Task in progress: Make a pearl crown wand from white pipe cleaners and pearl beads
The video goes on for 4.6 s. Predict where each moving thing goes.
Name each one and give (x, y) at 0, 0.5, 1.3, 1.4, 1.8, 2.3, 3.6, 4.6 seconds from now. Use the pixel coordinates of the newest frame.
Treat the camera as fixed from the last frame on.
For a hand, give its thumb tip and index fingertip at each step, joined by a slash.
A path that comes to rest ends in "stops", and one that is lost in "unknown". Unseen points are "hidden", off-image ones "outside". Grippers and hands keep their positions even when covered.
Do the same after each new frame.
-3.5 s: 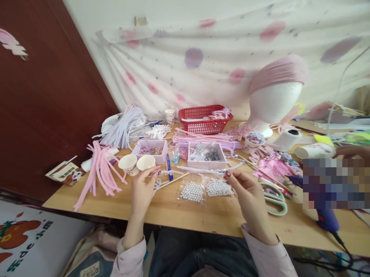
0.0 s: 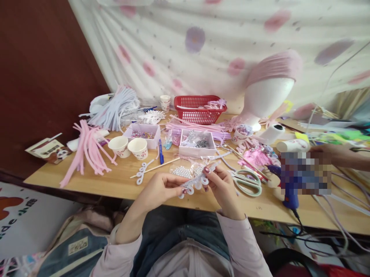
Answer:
straight white pipe cleaner: (194, 181) (192, 175) (187, 171) (186, 170) (179, 170) (180, 175) (188, 188) (196, 177)
long looped white pipe cleaner: (195, 185) (193, 182) (186, 175) (185, 174) (177, 174) (178, 174) (189, 180) (194, 176)
left hand: (186, 191)/(192, 182) (177, 180)/(175, 172) (174, 162)/(166, 154) (174, 159)/(166, 153) (173, 156)/(172, 158) (179, 154)/(179, 160) (191, 168)/(191, 156) (200, 180)/(196, 185)
right hand: (205, 169)/(204, 175) (206, 172)/(207, 177) (199, 175)/(200, 182) (196, 175)/(197, 183) (187, 177)/(188, 185) (183, 182)/(185, 191) (197, 173)/(194, 175) (210, 169)/(209, 173)

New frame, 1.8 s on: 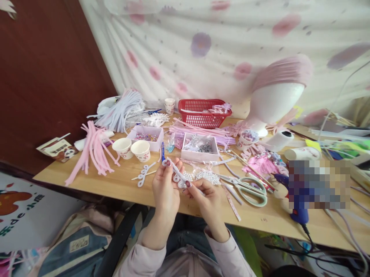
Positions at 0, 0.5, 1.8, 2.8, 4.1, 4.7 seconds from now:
straight white pipe cleaner: (180, 175) (180, 180) (188, 194) (197, 183) (197, 202) (193, 210)
long looped white pipe cleaner: (177, 178) (178, 179) (190, 186) (194, 182) (198, 188) (193, 195)
left hand: (174, 161)/(173, 162) (179, 159)/(180, 164) (192, 173)/(193, 161) (201, 187)/(197, 192) (197, 185)/(199, 183) (195, 193)/(196, 187)
right hand: (187, 183)/(188, 190) (183, 188)/(185, 197) (198, 179)/(195, 181) (211, 176)/(210, 179) (213, 176)/(216, 189) (207, 178)/(210, 190)

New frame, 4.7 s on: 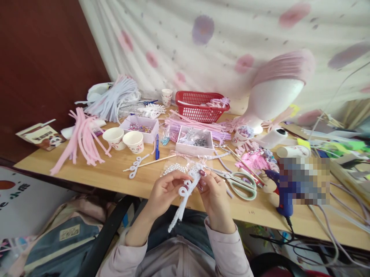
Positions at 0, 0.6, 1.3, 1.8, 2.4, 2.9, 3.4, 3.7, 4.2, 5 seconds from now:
straight white pipe cleaner: (184, 202) (181, 201) (183, 194) (182, 195) (185, 187) (185, 190) (177, 188) (194, 174) (182, 170) (213, 171)
long looped white pipe cleaner: (186, 188) (180, 190) (182, 184) (182, 186) (182, 183) (182, 184) (150, 164) (145, 169) stops
left hand: (188, 186)/(189, 180) (184, 185)/(188, 186) (176, 182)/(184, 183) (183, 193)/(184, 199) (180, 190)/(182, 196) (178, 194)/(178, 202) (150, 169)/(150, 164) (186, 178)/(192, 182) (185, 169)/(193, 169) (211, 175)/(214, 186)
right hand: (200, 171)/(203, 183) (200, 173)/(201, 183) (202, 171)/(202, 182) (200, 173)/(201, 184) (195, 178)/(195, 181) (195, 178)/(193, 180) (193, 171)/(193, 177) (212, 173)/(206, 173) (245, 188)/(238, 182) (217, 200)/(229, 179)

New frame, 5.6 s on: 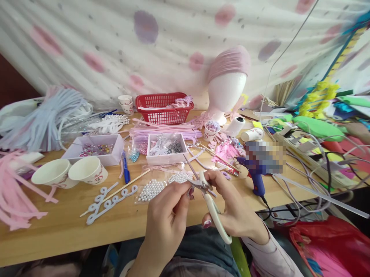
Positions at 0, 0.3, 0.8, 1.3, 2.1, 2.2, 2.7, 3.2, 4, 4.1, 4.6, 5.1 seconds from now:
straight white pipe cleaner: (190, 183) (194, 181) (194, 180) (178, 197) (170, 200) (170, 195) (170, 193) (162, 190) (163, 191) (162, 192) (164, 197) (164, 199)
scissors with pale green handles: (208, 195) (210, 194) (212, 194) (220, 174) (224, 181) (224, 186) (209, 197) (205, 195) (216, 171) (216, 172) (218, 174) (218, 174)
left hand: (185, 193)/(196, 193) (185, 189)/(198, 188) (185, 188)/(196, 185) (180, 178)/(186, 174) (153, 163)/(152, 165) (148, 160)/(146, 161) (145, 163)/(143, 164) (150, 169)/(143, 175) (144, 164)/(142, 164) (142, 164)/(140, 166) (143, 169)/(143, 174) (138, 174)/(141, 177)
right hand: (197, 216)/(203, 187) (197, 205)/(210, 197) (201, 192)/(218, 199) (210, 176)/(226, 182) (209, 185)/(213, 185) (204, 199)/(207, 194) (182, 215)/(192, 202) (181, 209)/(189, 200) (220, 178)/(223, 182) (221, 176)/(224, 181) (173, 215)/(168, 212) (178, 212)/(175, 220)

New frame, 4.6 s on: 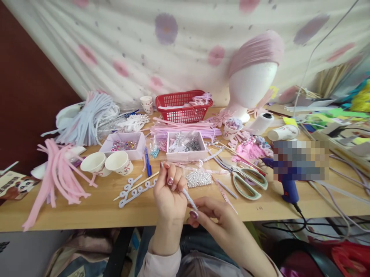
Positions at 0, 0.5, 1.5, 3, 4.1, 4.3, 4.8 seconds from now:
straight white pipe cleaner: (185, 192) (186, 191) (185, 185) (188, 186) (176, 189) (175, 191) (169, 197)
left hand: (164, 164)/(166, 169) (160, 169)/(163, 172) (155, 185)/(158, 192) (168, 183)/(171, 185) (152, 181)/(151, 189) (157, 185)/(158, 180) (169, 196)/(168, 194)
right hand: (194, 210)/(188, 207) (198, 208)/(195, 215) (205, 188)/(203, 190) (218, 186)/(216, 193) (206, 208)/(200, 210) (203, 201)/(202, 213) (189, 206)/(184, 219)

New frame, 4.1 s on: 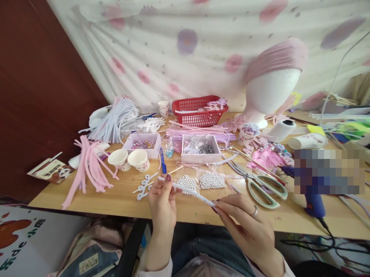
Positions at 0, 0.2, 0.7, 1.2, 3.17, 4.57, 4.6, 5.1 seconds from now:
straight white pipe cleaner: (187, 191) (186, 193) (180, 197) (182, 189) (186, 182) hidden hidden hidden
bunch of thin metal wires: hidden hidden hidden hidden hidden (202, 151) (204, 158) (228, 166)
left hand: (171, 177)/(169, 185) (177, 181)/(176, 177) (187, 192)/(184, 191) (173, 170)/(178, 176) (134, 123)/(132, 121) (186, 162)/(182, 153) (189, 166)/(185, 156) (214, 190)/(221, 176)
right hand: (221, 208)/(215, 208) (218, 201)/(217, 213) (204, 204)/(198, 218) unknown

